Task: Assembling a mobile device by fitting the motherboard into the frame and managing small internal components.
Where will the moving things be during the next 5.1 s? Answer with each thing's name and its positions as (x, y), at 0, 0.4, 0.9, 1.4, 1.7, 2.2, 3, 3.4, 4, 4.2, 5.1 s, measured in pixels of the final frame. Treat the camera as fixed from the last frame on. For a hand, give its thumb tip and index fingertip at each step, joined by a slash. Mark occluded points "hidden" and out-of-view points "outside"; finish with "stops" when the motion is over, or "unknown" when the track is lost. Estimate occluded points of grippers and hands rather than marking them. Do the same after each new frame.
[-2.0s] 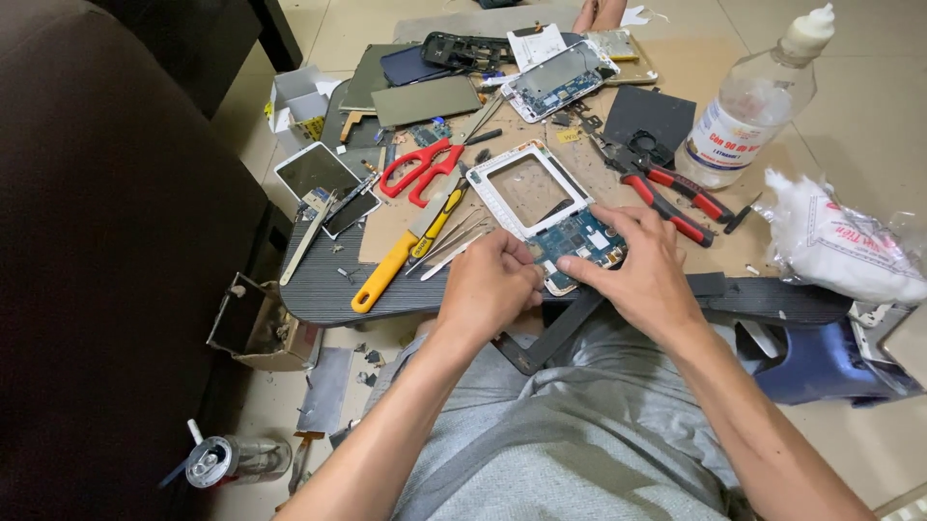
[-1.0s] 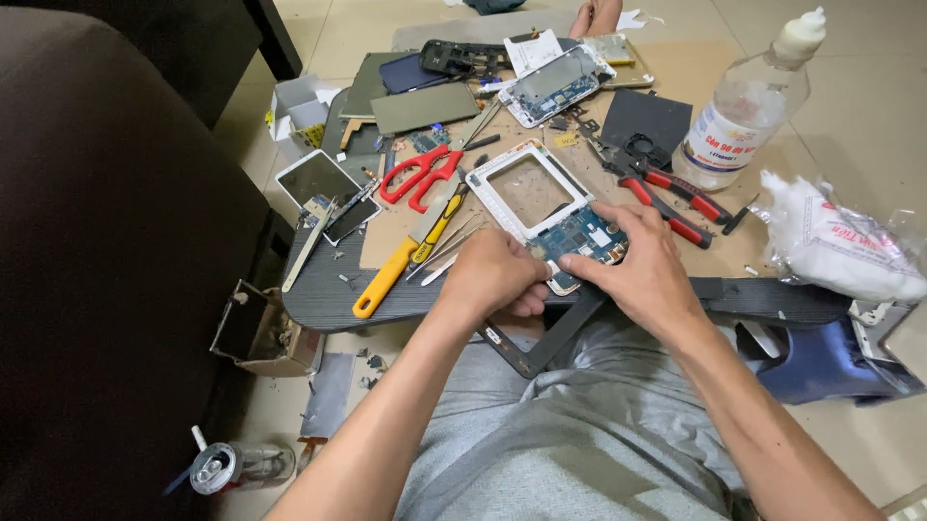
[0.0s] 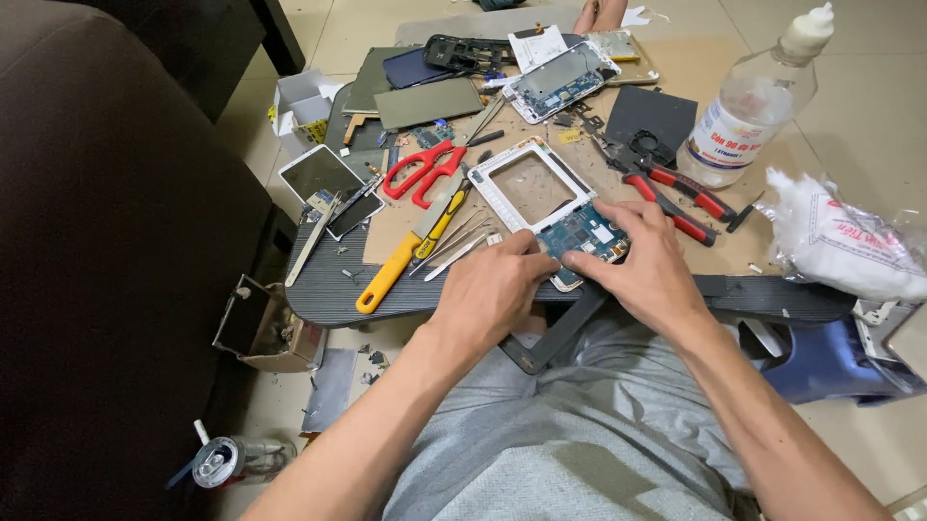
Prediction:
left hand: (534, 280)/(548, 277) (531, 288)/(553, 275) (524, 280)/(545, 270) (525, 279)/(541, 273) (525, 285)/(543, 276) (524, 294)/(546, 271) (532, 279)/(545, 276) (534, 272)/(543, 273) (518, 269)/(524, 260) (516, 274)/(522, 263) (527, 262)/(538, 260)
right hand: (562, 255)/(595, 206) (560, 254)/(591, 203) (560, 255)/(591, 204) (561, 255)/(593, 203) (561, 254)/(593, 203) (562, 254)/(594, 204) (562, 253)/(588, 205) (562, 255)/(587, 205) (556, 254)/(592, 210) (556, 252)/(599, 211) (557, 263)/(555, 252)

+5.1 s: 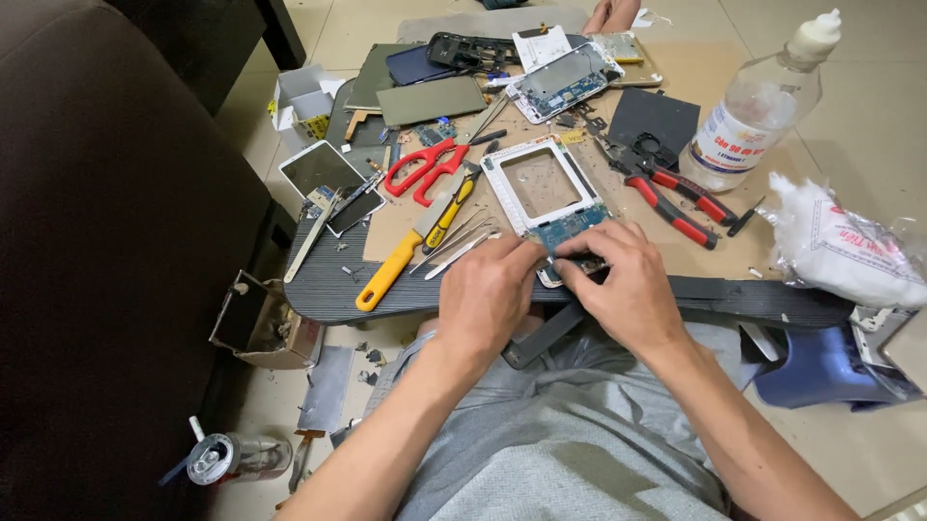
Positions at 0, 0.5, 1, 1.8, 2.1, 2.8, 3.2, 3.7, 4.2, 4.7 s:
flat silver tweezers: (455, 256) (455, 256) (455, 256) (455, 256) (455, 256) (455, 256) (455, 256) (468, 249) (481, 241) (494, 234)
curved dark metal tweezers: (452, 239) (452, 239) (452, 239) (452, 239) (452, 239) hidden hidden hidden (473, 238) hidden
left hand: (529, 261)/(539, 259) (527, 278)/(546, 264) (536, 263)/(540, 248) (530, 256)/(529, 253) (525, 256)/(527, 254) (517, 253)/(522, 245) (523, 247)/(526, 243) (504, 241)/(504, 241) (449, 240)/(450, 233) (488, 245)/(488, 225)
right hand: (559, 263)/(557, 251) (561, 265)/(559, 259) (557, 266)/(557, 259) (559, 249)/(577, 201) (550, 253)/(570, 209) (543, 248)/(570, 210) (545, 247)/(573, 210) stops

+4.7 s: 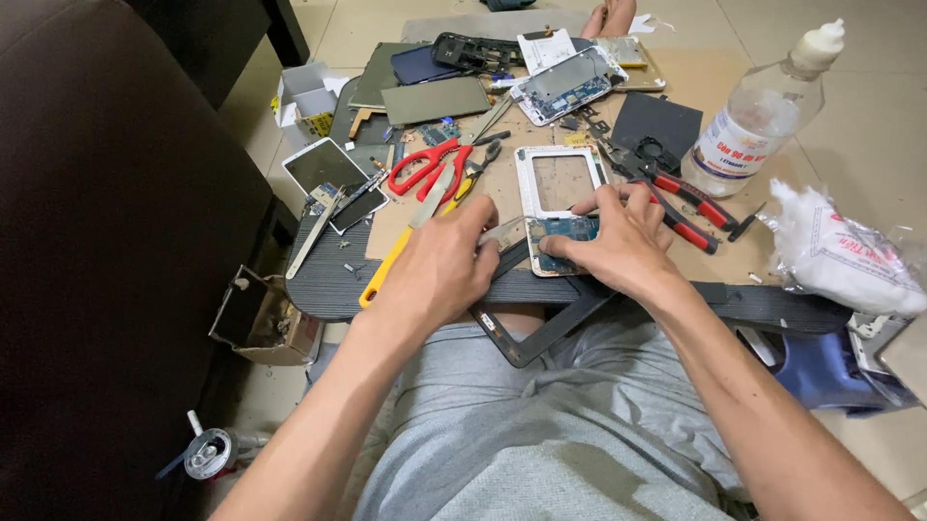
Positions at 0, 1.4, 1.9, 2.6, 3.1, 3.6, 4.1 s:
flat silver tweezers: (500, 232) hidden hidden hidden hidden (477, 241) (517, 231)
left hand: (490, 243)/(491, 223) (505, 256)/(499, 264) (503, 253)/(502, 254) (502, 254)/(500, 261) (505, 254)/(501, 264) (495, 240)/(484, 253) (520, 247)/(506, 254)

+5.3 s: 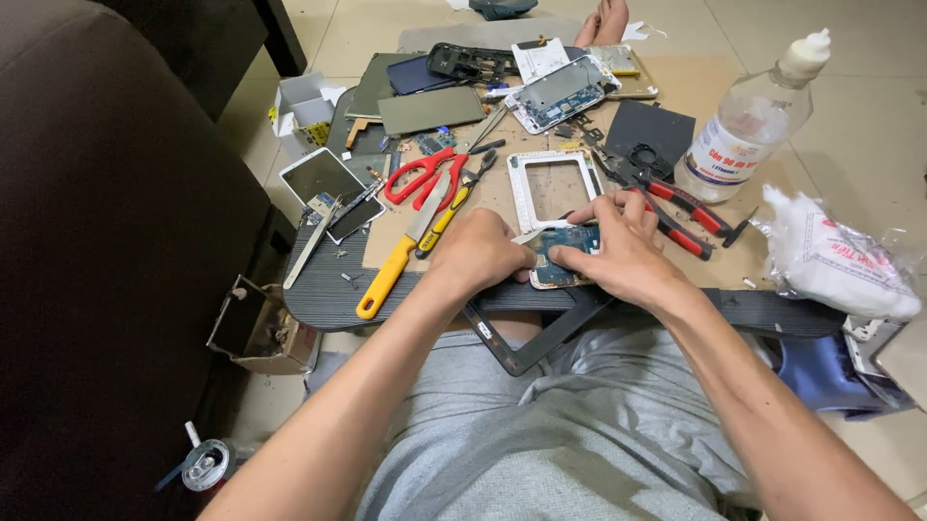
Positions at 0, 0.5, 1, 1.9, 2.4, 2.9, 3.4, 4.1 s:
left hand: (523, 265)/(517, 264) (524, 261)/(517, 263) (514, 238)/(501, 252) (504, 261)/(494, 265) (501, 260)/(492, 271) (501, 260)/(491, 270) (503, 262)/(492, 274) (488, 235)/(476, 241)

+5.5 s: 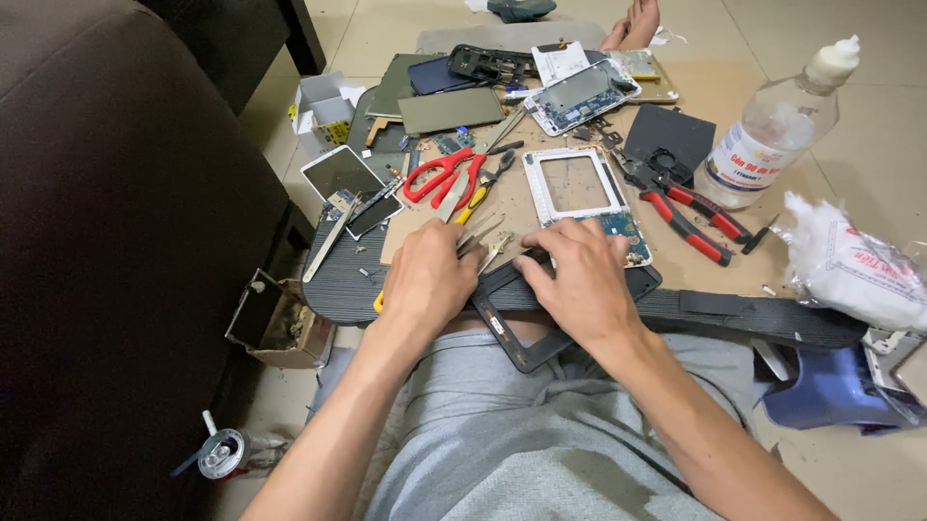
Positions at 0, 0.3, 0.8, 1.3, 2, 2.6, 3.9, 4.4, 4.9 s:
flat silver tweezers: (491, 255) (481, 248) (486, 248) (480, 254) (479, 250) (486, 237) (502, 242) (462, 286) (462, 286)
curved dark metal tweezers: (479, 234) (471, 239) (472, 234) (460, 236) (470, 238) (480, 240) (506, 252) (529, 259) (491, 240)
small square metal cover: hidden hidden hidden hidden hidden (504, 234) (566, 259) (564, 242) (592, 246)
left hand: (474, 253)/(465, 253) (476, 263)/(462, 260) (472, 256)/(463, 266) (465, 251)/(456, 245) (482, 259)/(471, 246) (487, 247)/(483, 235) (513, 249)/(509, 233) (535, 262)/(535, 258) (483, 241)/(480, 233)
right hand: (521, 262)/(522, 250) (512, 252)/(507, 248) (510, 246)/(505, 242) (498, 242)/(488, 237) (496, 250)/(496, 244) (518, 235)/(509, 220) (568, 254)/(580, 241) (564, 256)/(573, 242) (590, 254)/(599, 245)

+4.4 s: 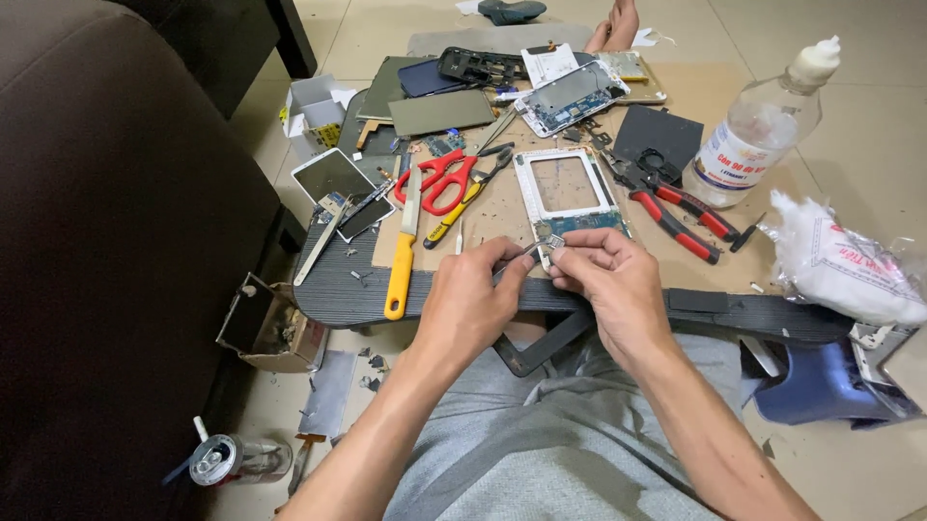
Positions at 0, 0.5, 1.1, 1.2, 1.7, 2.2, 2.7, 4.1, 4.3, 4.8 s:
white phone frame with blue motherboard: (574, 207) (574, 207) (574, 207) (574, 207) (572, 213) (572, 214) (572, 212) (569, 210) (571, 210) (598, 176)
curved dark metal tweezers: (514, 256) (480, 239) (470, 250) (468, 252) (459, 262) (459, 262) (459, 262) (459, 262) (459, 262) hidden
small square metal cover: (555, 242) (582, 245) (555, 253) (555, 252) (548, 251) (551, 252) hidden (558, 252) (554, 248) (545, 237)
left hand: (525, 261)/(526, 257) (474, 242)/(472, 234) (546, 259)/(547, 245) (547, 258)/(549, 243) (536, 259)/(537, 245) (537, 256)/(540, 250) (541, 256)/(550, 244) (541, 257)/(542, 248) (545, 253)/(542, 254) (543, 240)/(547, 235)
right hand: (555, 255)/(564, 241) (581, 253)/(589, 244) (568, 258)/(559, 248) (571, 253)/(566, 233) (579, 251)/(591, 218) (570, 250)/(583, 238) (562, 250)/(587, 240) (574, 246)/(588, 232) (585, 238)/(608, 207) (597, 214)/(603, 196)

